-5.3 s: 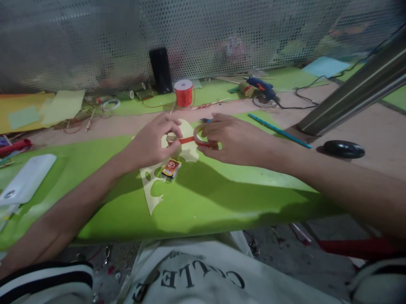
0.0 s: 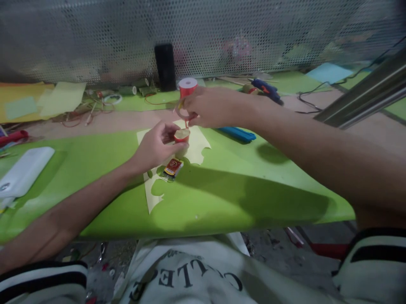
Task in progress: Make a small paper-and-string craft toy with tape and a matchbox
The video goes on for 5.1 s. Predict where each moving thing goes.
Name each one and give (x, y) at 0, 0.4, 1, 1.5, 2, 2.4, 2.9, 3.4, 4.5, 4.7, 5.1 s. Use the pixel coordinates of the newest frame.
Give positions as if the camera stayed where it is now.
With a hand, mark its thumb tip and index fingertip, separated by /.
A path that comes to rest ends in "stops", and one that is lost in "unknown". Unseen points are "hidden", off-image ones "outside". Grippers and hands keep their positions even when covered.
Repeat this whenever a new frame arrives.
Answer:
red tape roll: hidden (186, 111) (188, 100) (183, 108) (178, 112) (177, 112) (172, 124) (174, 135) (179, 134) (180, 134) (182, 132)
cream paper tube toy: (181, 136) (184, 143) (180, 142) (180, 145) (177, 141) (173, 137) (161, 129) (157, 121) (158, 124) stops
left hand: (187, 146)/(178, 133) (191, 153)/(182, 140) (189, 153)/(183, 131) (185, 156)/(176, 131) (188, 148)/(176, 128) (181, 144)/(170, 124) (179, 138)/(167, 123) (173, 135)/(152, 113) (167, 137)/(155, 116) (167, 138)/(155, 116) (170, 141)/(158, 121)

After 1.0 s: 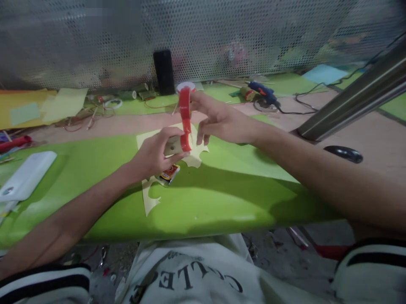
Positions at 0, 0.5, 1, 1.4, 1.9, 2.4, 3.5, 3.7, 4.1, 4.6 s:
red tape roll: (185, 104) (181, 112) (176, 116) (175, 116) (170, 128) (173, 138) (177, 137) (179, 137) (180, 135) (184, 136)
cream paper tube toy: (178, 144) (179, 147) (176, 144) (172, 139) (160, 132) (156, 124) (157, 127) (158, 127) (160, 129) (165, 138)
left hand: (187, 155)/(182, 133) (184, 158)/(175, 133) (186, 151)/(175, 131) (180, 146)/(169, 127) (178, 141)/(166, 126) (172, 137)/(151, 117) (166, 140)/(154, 119) (166, 141)/(154, 119) (169, 144)/(157, 125) (172, 157)/(170, 138)
right hand: (201, 131)/(177, 94) (197, 142)/(173, 106) (187, 154)/(164, 113) (192, 156)/(165, 123) (191, 168)/(171, 145) (188, 171)/(173, 154) (190, 156)/(177, 143) (190, 154)/(177, 141) (190, 151)/(173, 135) (190, 151)/(176, 137)

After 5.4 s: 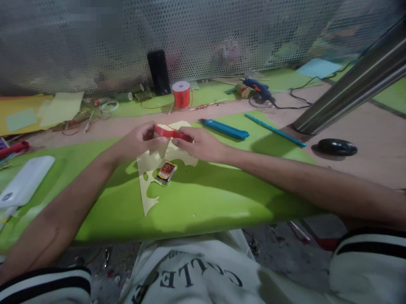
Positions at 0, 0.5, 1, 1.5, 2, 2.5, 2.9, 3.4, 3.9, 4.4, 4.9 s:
red tape roll: (181, 135) (179, 138) (187, 139) (192, 143) (191, 143) (192, 140) (192, 142) (194, 143) (197, 143) (196, 147) (195, 148)
cream paper tube toy: (160, 138) (162, 143) (169, 142) (176, 142) (174, 143) (174, 144) (174, 147) (175, 149) (174, 148) (176, 151) (178, 151)
blue utility knife: (225, 128) (225, 128) (225, 128) (225, 128) (219, 124) (205, 139) (205, 141) (209, 140) (212, 140) (212, 151) (210, 149)
left hand: (167, 143)/(167, 135) (167, 147)/(164, 137) (175, 143)/(174, 136) (184, 140)/(184, 137) (183, 136)/(183, 137) (185, 135)/(182, 137) (184, 144)/(185, 141) (185, 145)/(188, 142) (183, 139)/(184, 141) (187, 144)/(187, 144) (189, 147)/(189, 146)
right hand: (173, 139)/(184, 144) (174, 145)/(184, 147) (181, 145)/(185, 145) (190, 145)/(198, 148) (217, 129)/(222, 126) (188, 151)/(197, 144) (193, 152)/(199, 151) (197, 152)/(204, 150) (198, 153)/(206, 149) (204, 164)/(213, 150) (202, 161)/(211, 148)

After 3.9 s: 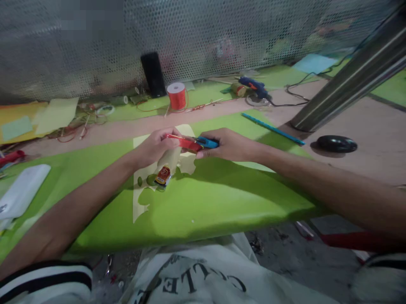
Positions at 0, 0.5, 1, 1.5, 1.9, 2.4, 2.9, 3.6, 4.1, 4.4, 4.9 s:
red tape roll: (193, 146) (192, 150) (192, 151) (192, 153) (189, 145) (201, 122) (205, 123) (212, 126) (212, 126) (212, 126) (208, 131)
cream paper tube toy: (171, 152) (173, 155) (174, 155) (175, 157) (173, 153) (171, 150) (167, 136) (181, 150) (178, 146) (179, 146) (156, 127)
blue utility knife: (208, 143) (209, 153) (207, 151) (231, 121) (202, 143) (212, 123) (213, 131) (243, 136) (243, 136) (243, 136) (211, 129)
left hand: (179, 143)/(180, 144) (184, 147)/(184, 147) (185, 150)/(185, 148) (185, 151)/(184, 151) (181, 144)/(184, 144) (169, 145)/(173, 133) (162, 142)/(166, 126) (171, 162)/(172, 145) (171, 161)/(166, 150) (172, 161)/(166, 150) (157, 141)/(144, 125)
right hand: (194, 156)/(203, 151) (201, 167)/(211, 152) (200, 164)/(209, 150) (219, 129)/(234, 121) (187, 156)/(197, 153) (199, 128)/(206, 128) (198, 137)/(205, 129) (181, 162)/(182, 146) (186, 156)/(186, 132) (187, 156)/(190, 133) (204, 140)/(206, 128)

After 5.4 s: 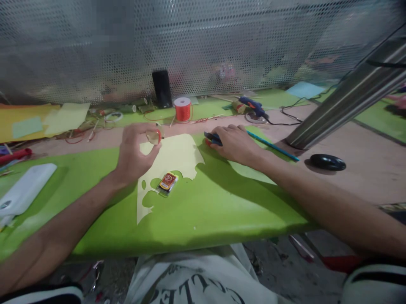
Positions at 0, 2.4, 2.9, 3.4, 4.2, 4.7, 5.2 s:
red tape roll: (211, 141) (214, 131) stops
cream paper tube toy: (154, 135) (175, 161) (170, 156) (173, 152) (174, 154) stops
blue utility knife: (215, 139) (228, 150) stops
thin wooden stick: hidden hidden hidden (143, 132) (226, 143) (238, 164) (237, 165)
left hand: (159, 143)/(155, 131) (176, 166)/(185, 155) (181, 166)/(173, 151) (180, 160)/(174, 141) (182, 160)/(175, 148) stops

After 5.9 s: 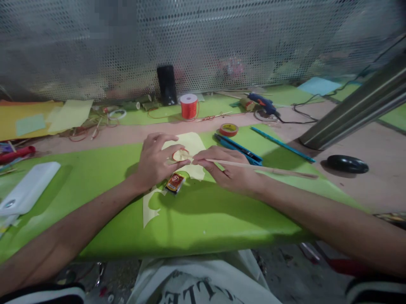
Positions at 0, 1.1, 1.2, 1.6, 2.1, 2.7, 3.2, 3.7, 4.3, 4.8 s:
cream paper tube toy: (180, 156) (183, 159) (183, 159) (183, 159) (183, 159) (181, 158) (181, 159) (176, 154) (166, 156) (166, 156)
thin wooden stick: (252, 167) (251, 170) (251, 170) (252, 169) (247, 177) (235, 141) (217, 148) stops
spool of red string: (188, 106) (188, 106) (188, 106) (188, 106) (188, 106) (188, 106) (188, 106) (188, 107) (173, 49) hidden
left hand: (188, 162)/(184, 148) (189, 163)/(185, 151) (189, 163)/(185, 151) (189, 162)/(185, 151) (187, 162)/(186, 151) (188, 163)/(184, 150) (189, 163)/(184, 150) (177, 158)/(180, 145) (180, 134)/(167, 99) (139, 78)/(137, 96)
right hand: (199, 162)/(191, 163) (196, 164)/(198, 164) (197, 163)/(199, 165) (197, 163)/(200, 168) (195, 166)/(201, 169) (222, 124)/(211, 118) (221, 122)/(212, 121) (183, 112)/(189, 92) (179, 76)/(165, 22) unknown

